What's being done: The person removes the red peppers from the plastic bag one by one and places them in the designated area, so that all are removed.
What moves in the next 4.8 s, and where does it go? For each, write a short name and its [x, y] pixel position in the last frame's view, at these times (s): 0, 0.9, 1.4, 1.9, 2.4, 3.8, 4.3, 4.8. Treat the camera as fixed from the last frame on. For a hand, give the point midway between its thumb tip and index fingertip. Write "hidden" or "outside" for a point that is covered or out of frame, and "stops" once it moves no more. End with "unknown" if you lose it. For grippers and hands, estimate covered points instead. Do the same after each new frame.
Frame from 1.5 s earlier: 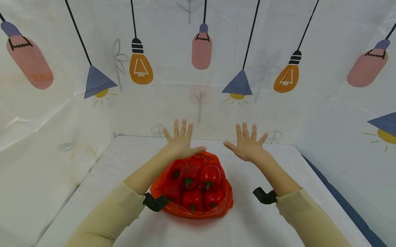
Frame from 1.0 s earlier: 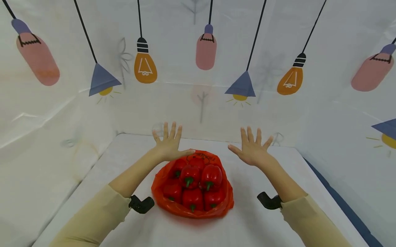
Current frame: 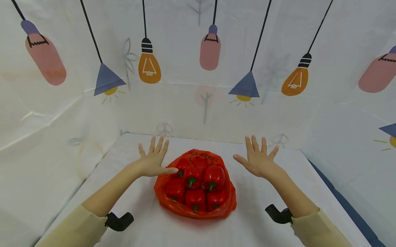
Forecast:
red bell pepper: [214, 178] [214, 178] [214, 178] [214, 178] [213, 176] [221, 157] [226, 154] [240, 151]
left hand: [171, 156] [170, 182] [174, 186] [174, 187] unknown
right hand: [243, 147] [231, 163] [226, 167] [212, 169] [210, 175] [219, 159] [224, 156] [239, 152]

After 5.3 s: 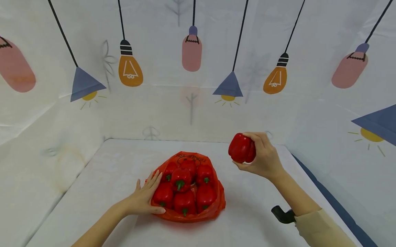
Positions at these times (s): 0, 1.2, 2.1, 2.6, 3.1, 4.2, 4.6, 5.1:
red bell pepper: [242, 148] [238, 155] [234, 163] stops
right hand: [242, 149] [237, 157] [232, 164] [230, 162] [235, 156] [207, 157] [191, 165] [177, 169]

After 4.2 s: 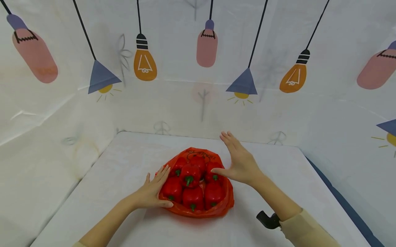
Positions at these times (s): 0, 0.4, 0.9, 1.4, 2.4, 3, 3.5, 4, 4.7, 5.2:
red bell pepper: [191, 176] [191, 176] [191, 176] [191, 176] [190, 174] [189, 173] [189, 172] [191, 168] [197, 164] [205, 158]
right hand: [217, 154] [201, 162] [186, 165] [184, 165] [183, 172] [183, 174] [183, 174] [186, 170] [194, 165] [202, 160]

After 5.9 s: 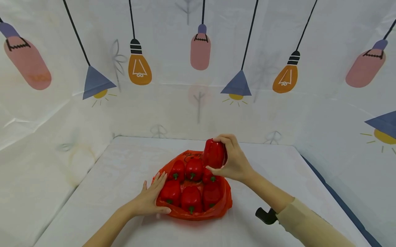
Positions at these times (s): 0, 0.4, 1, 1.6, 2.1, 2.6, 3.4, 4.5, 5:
red bell pepper: [214, 154] [220, 150] [231, 148] [248, 148] [257, 149] [261, 150] [256, 162] stops
right hand: [212, 155] [219, 152] [230, 149] [248, 149] [257, 150] [261, 152] [257, 163] [253, 165] [253, 154]

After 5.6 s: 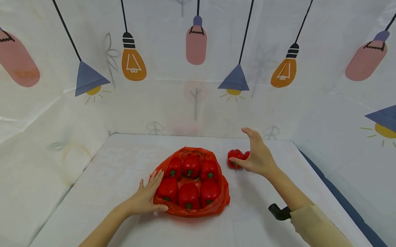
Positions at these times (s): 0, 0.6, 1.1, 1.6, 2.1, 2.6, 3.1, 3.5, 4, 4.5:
red bell pepper: [210, 191] [210, 191] [210, 191] [210, 191] [210, 191] [210, 191] [206, 194] [206, 192] [207, 182] [208, 168]
right hand: [238, 146] [226, 149] [214, 154] [205, 158] [198, 174] [200, 189] [200, 200] [200, 199] [202, 187] [205, 169]

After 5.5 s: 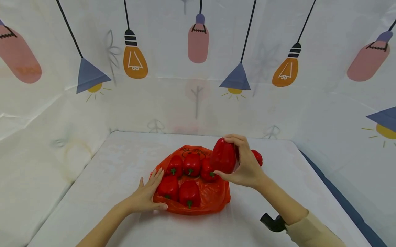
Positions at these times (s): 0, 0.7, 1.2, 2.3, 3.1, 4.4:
red bell pepper: [224, 156] [244, 154] [262, 152] [283, 154] [271, 167] [271, 163]
right hand: [221, 157] [243, 155] [262, 152] [284, 154] [270, 168] [271, 161]

